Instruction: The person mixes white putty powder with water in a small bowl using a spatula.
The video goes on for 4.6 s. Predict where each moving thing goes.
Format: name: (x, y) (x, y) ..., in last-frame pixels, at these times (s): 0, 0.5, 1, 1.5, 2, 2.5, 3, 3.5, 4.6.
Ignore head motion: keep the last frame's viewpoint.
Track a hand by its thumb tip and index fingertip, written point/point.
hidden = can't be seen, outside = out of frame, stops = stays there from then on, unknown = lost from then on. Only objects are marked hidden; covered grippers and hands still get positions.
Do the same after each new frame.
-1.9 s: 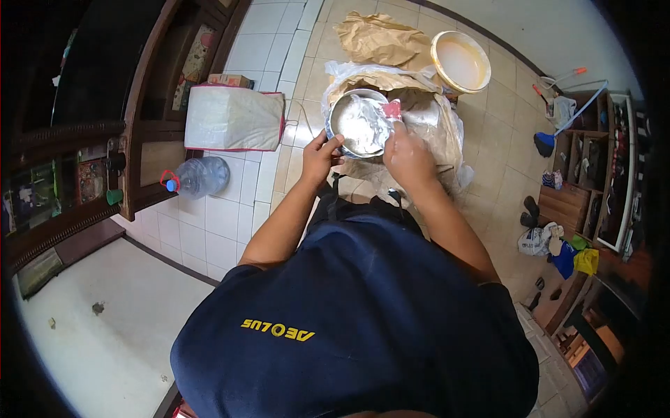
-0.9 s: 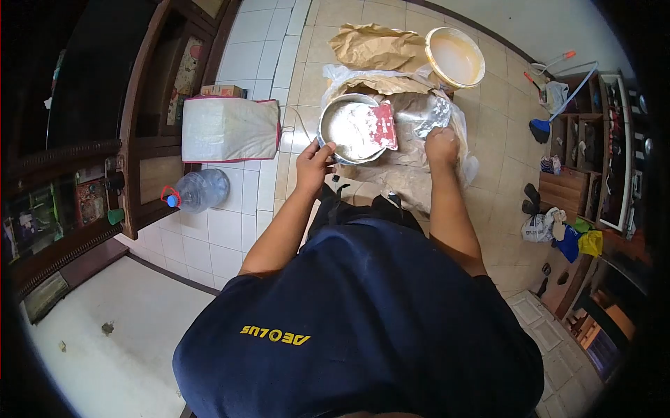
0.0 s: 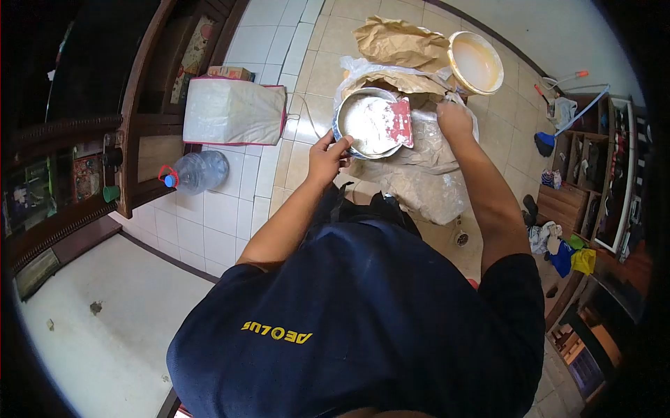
powder-coated metal scraper: (452, 99) (447, 105) (435, 119) (428, 112) (441, 126) (434, 121) (447, 119) (446, 103) (447, 105)
right hand: (442, 109)/(444, 111) (445, 114)/(444, 109) (433, 124)/(452, 117) (406, 121)/(440, 117) (458, 135)/(470, 128) (429, 124)/(436, 122) (448, 127)/(456, 121) (446, 120)/(448, 119) (432, 116)/(434, 119)

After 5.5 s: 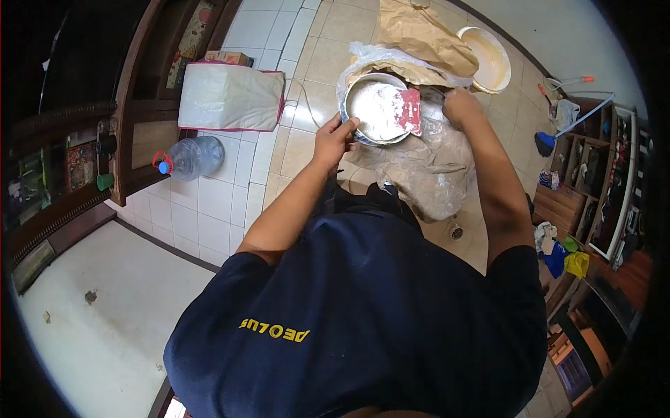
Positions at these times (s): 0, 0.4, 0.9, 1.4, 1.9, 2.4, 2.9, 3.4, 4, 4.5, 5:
powder-coated metal scraper: (447, 112) (445, 118) (441, 119) (436, 111) (435, 103) (436, 114) (441, 122) (434, 138) (425, 124) (444, 127) (439, 118)
right hand: (448, 102)/(448, 102) (452, 127)/(454, 123) (438, 128)/(447, 131) (435, 119)/(441, 122) (433, 105)/(434, 111) (432, 114)/(432, 113) (442, 124)/(437, 126) (432, 148)/(431, 146) (437, 138)/(437, 138) (450, 138)/(446, 135) (442, 123)/(447, 122)

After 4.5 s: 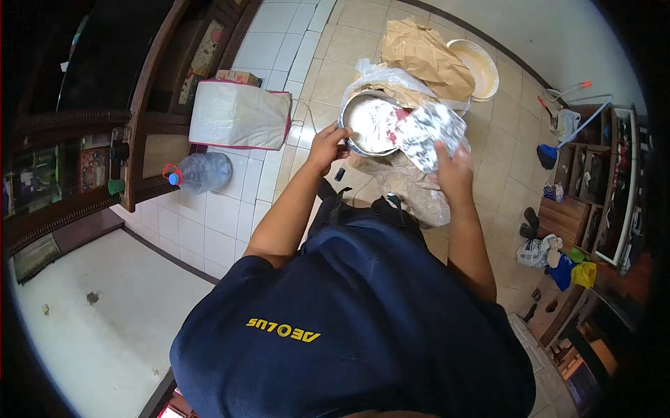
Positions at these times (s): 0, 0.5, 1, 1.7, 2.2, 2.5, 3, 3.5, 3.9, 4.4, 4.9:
powder-coated metal scraper: (430, 135) (433, 131) (432, 125) (419, 129) (411, 130) (409, 131) (435, 125) (435, 144) (433, 150) (426, 186) (420, 138)
left hand: (349, 130)/(350, 123) (347, 125)/(349, 120) (345, 120)/(349, 123) (344, 120)/(348, 123) (344, 122)/(347, 125) (349, 120)/(349, 124) (349, 118)/(349, 124) (352, 115)/(351, 121) (355, 118)/(356, 121) (349, 124)/(351, 123) (349, 128)/(352, 127)
right hand: (436, 144)/(433, 142) (434, 135)/(440, 134) (429, 121)/(432, 125) (426, 120)/(426, 122) (416, 110)/(420, 109) (408, 118)/(411, 111) (426, 130)/(428, 126) (434, 140)/(432, 136) (426, 162)/(428, 156) (436, 192)/(432, 189) (434, 147)/(438, 138)

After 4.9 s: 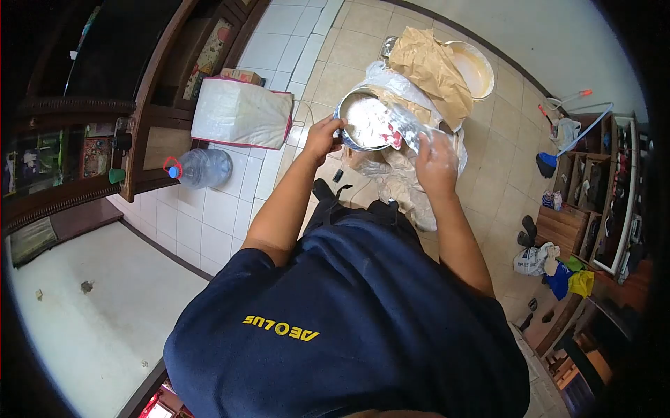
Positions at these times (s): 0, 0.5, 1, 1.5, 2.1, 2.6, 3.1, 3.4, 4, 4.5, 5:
small blue-patterned mixing bowl: (367, 120) (363, 122) (356, 135) (357, 134) (354, 128) (354, 125) (358, 132) (371, 135) (402, 154) (407, 172) (455, 160)
powder-coated metal scraper: (410, 129) (428, 154) (430, 142) (426, 130) (413, 121) (410, 118) (418, 113) stops
brown paper sack of putty powder: (418, 110) (418, 110) (418, 110) (412, 112) (403, 109) (401, 106) stops
left hand: (343, 120)/(346, 120) (340, 124)/(342, 124) (329, 139)/(333, 138) (328, 141)/(333, 132) (326, 138)/(331, 132) (327, 132)/(331, 132) (330, 140)/(334, 130) (344, 141)/(345, 140) (376, 167)/(376, 161) (381, 184)/(383, 179) (432, 176)/(432, 173)
right hand: (425, 138)/(430, 130) (430, 166)/(427, 165) (438, 142)/(433, 139) (429, 134)/(436, 133) (426, 114)/(425, 110) (423, 108)/(421, 115) (406, 125)/(429, 119) (421, 140)/(437, 131) (449, 159)/(445, 153) (460, 172)/(455, 169) (507, 97)/(504, 96)

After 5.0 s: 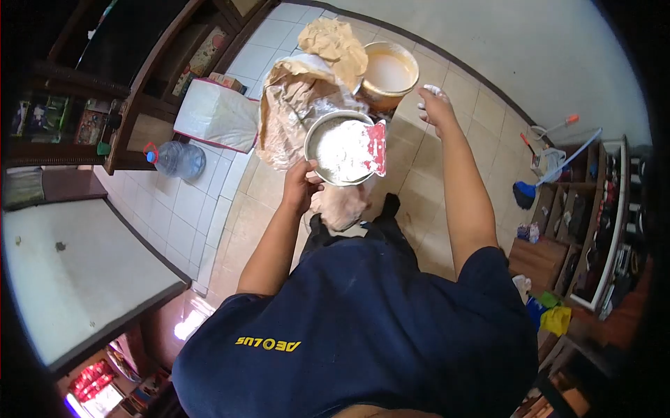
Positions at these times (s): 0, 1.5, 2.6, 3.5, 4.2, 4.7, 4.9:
small blue-patterned mixing bowl: (341, 147) (411, 112) (410, 96) (413, 95) (411, 99) stops
yellowish plastic water bucket: (388, 73) (405, 50) (415, 44) (420, 46) stops
left hand: (311, 160)/(318, 160) (392, 124)/(395, 125) (391, 105)/(394, 107) (391, 98)/(394, 101) (388, 102)/(390, 104) (392, 104)/(396, 105) (394, 103)/(397, 104)
right hand: (418, 86)/(422, 89) (429, 54)/(422, 49) (439, 43)/(431, 35) (444, 43)/(438, 34) stops

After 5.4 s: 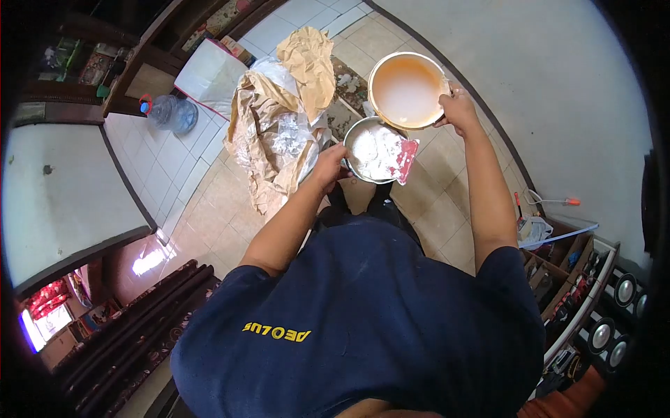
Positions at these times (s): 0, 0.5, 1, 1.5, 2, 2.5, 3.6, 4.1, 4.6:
small blue-patterned mixing bowl: (376, 150) (365, 154) (369, 151) (374, 153) (399, 159) (425, 155) (477, 141) (518, 128) (528, 83)
red plastic spatula: (405, 160) (405, 160) (405, 160) (405, 160) (432, 162) (454, 147) (525, 135) (559, 120) (565, 65)
yellowish plastic water bucket: (408, 90) (370, 83) (362, 82) (363, 86) stops
left hand: (347, 150)/(354, 149) (336, 160)/(344, 156) (340, 158)/(347, 147) (345, 157)/(352, 149) (372, 162)/(379, 152) (397, 160)/(403, 149) (457, 140)/(456, 132) (504, 124)/(502, 119) (518, 78)/(515, 76)
right hand: (441, 97)/(437, 86) (399, 87)/(396, 80) (388, 85)/(383, 80) (385, 90)/(388, 90) (425, 174)/(435, 168) (449, 164)/(455, 168) (507, 148)/(510, 142) (540, 137)/(539, 132) (551, 84)/(551, 82)

